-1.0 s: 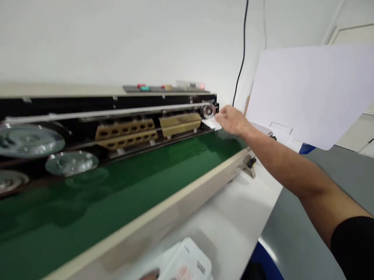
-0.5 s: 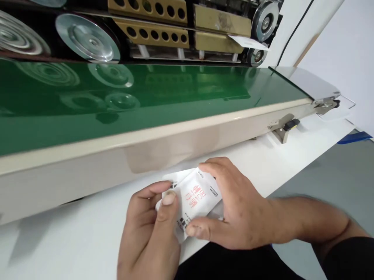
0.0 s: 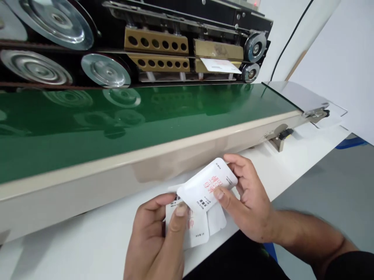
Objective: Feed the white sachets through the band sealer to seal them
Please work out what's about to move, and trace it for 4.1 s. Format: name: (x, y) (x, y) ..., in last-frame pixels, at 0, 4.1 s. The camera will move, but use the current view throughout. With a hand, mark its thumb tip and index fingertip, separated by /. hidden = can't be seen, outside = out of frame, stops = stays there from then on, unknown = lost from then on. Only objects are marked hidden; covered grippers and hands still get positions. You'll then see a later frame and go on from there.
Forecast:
white sachet with red print: (207, 187) (136, 61)
white sachet with red print: (190, 226) (253, 60)
small stack of white sachets: (205, 221) (189, 208)
left hand: (181, 204)/(171, 198) (178, 212)/(152, 209)
right hand: (216, 192)/(223, 158) (217, 207)/(224, 190)

